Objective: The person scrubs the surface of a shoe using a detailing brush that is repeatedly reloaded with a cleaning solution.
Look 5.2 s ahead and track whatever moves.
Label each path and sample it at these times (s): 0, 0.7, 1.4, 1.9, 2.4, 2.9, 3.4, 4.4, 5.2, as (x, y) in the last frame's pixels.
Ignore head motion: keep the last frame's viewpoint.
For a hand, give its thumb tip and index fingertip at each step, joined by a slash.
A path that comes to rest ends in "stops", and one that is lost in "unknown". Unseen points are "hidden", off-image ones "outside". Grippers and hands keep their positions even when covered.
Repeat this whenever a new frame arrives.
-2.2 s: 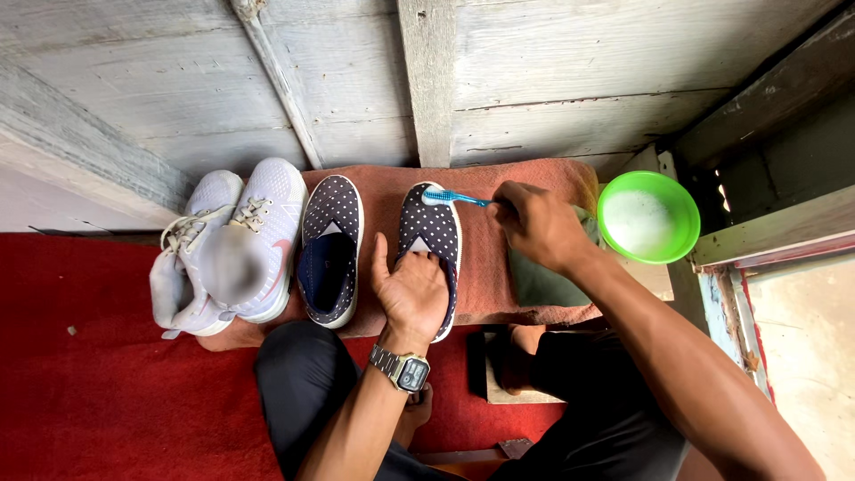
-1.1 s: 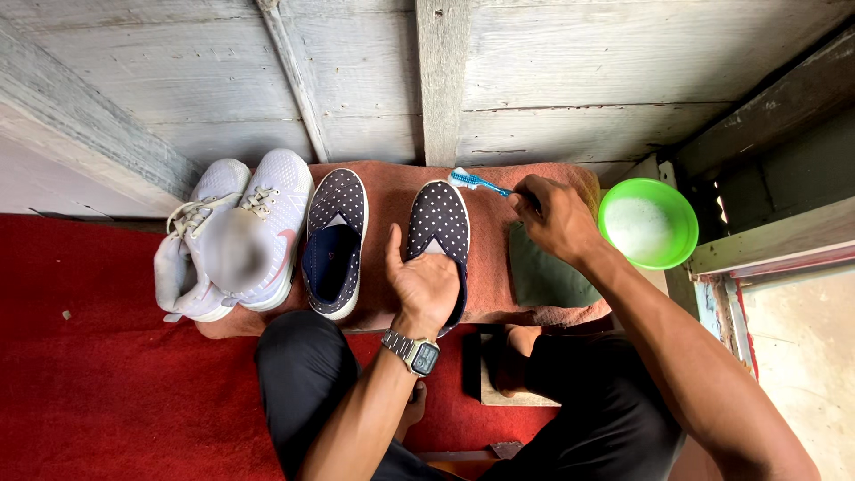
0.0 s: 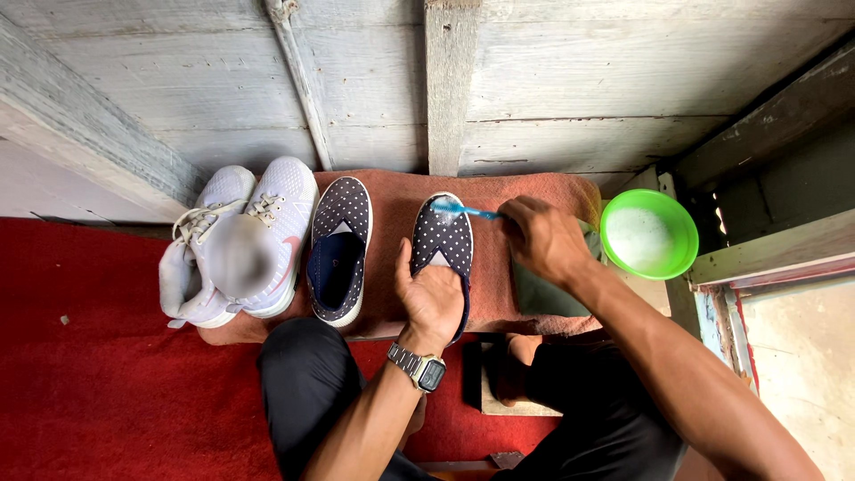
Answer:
left hand: (394, 214)/(437, 222) (391, 216)/(439, 222) (395, 212)/(441, 229) (406, 219)/(442, 222) (402, 214)/(443, 220) (385, 224)/(431, 219) (382, 220)/(422, 242) (385, 218)/(420, 253) (395, 224)/(426, 245)
right hand: (502, 225)/(503, 222) (500, 223)/(503, 221) (504, 215)/(509, 214) (491, 219)/(497, 220) (495, 214)/(500, 213) (514, 233)/(519, 235) (514, 225)/(516, 240) (503, 232)/(499, 236) (503, 228)/(502, 230)

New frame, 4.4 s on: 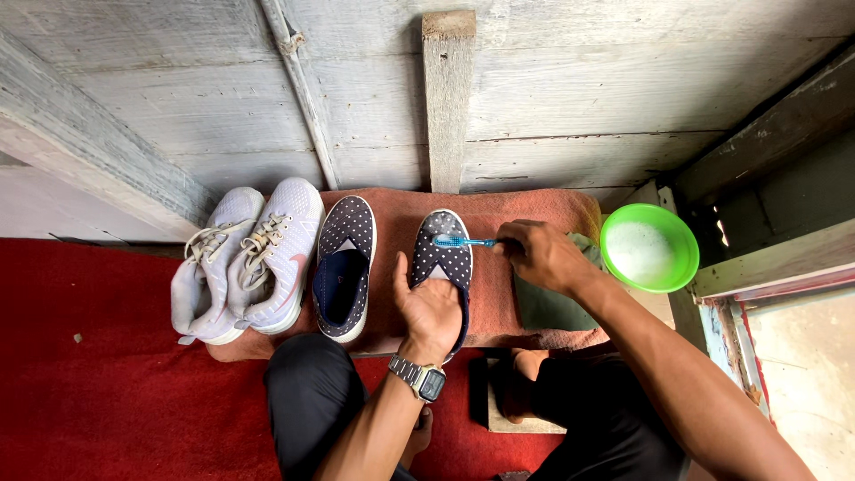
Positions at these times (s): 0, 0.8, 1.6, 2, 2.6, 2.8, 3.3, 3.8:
blue toothbrush: (481, 242) (482, 234) (488, 233) (493, 232) stops
left hand: (387, 235)/(422, 269) (398, 240)/(428, 261) (394, 243)/(438, 233) (390, 237)/(442, 236) (389, 245)/(443, 232) (392, 250)/(439, 230) (400, 251)/(439, 237) (394, 249)/(440, 228)
right hand: (504, 247)/(500, 251) (504, 243)/(503, 245) (511, 241)/(505, 243) (516, 244)/(513, 244) (505, 235)/(505, 237) (514, 240)/(512, 243) (510, 236)/(508, 237) (514, 241)/(514, 236)

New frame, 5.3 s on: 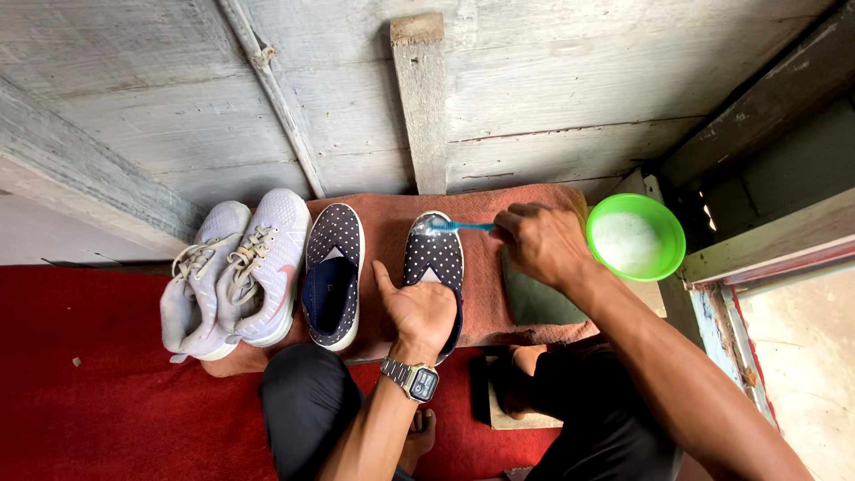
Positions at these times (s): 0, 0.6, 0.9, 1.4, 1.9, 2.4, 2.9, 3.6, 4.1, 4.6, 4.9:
left hand: (372, 252)/(417, 235) (363, 255)/(413, 244) (354, 251)/(413, 241) (350, 255)/(416, 245) (346, 252)/(415, 241) (373, 257)/(434, 243) (367, 249)/(417, 239) (366, 246)/(425, 237) (364, 235)/(437, 237) stops
right hand: (501, 232)/(502, 233) (497, 231)/(499, 236) (497, 231)/(500, 238) (488, 233)/(491, 237) (489, 246)/(502, 251) (487, 227)/(491, 231) (493, 240)/(491, 243) (501, 228)/(498, 234) (494, 235)/(492, 236) (488, 242)/(488, 243) (498, 230)/(495, 234)

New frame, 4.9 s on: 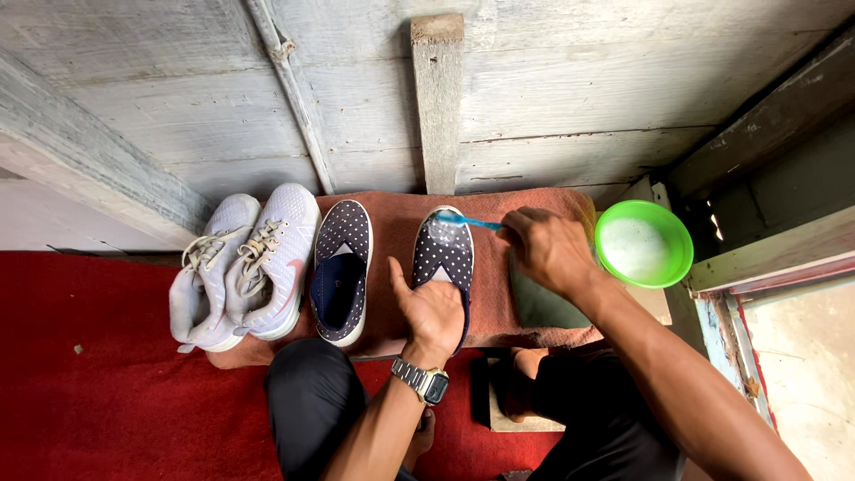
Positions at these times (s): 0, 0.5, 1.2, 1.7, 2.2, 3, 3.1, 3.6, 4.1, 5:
left hand: (372, 232)/(443, 241) (366, 230)/(442, 247) (372, 230)/(444, 239) (371, 235)/(442, 241) (375, 237)/(443, 234) (373, 237)/(441, 236) (370, 235)/(439, 235) (377, 237)/(442, 232) (379, 236)/(443, 228) (385, 238)/(441, 223)
right hand: (508, 233)/(505, 236) (501, 240)/(497, 246) (513, 233)/(519, 235) (502, 236)/(504, 239) (504, 242)/(505, 241) (497, 241)/(499, 244) (503, 237)/(503, 242) (517, 228)/(516, 230) (513, 229)/(508, 233) (491, 235)/(489, 237)

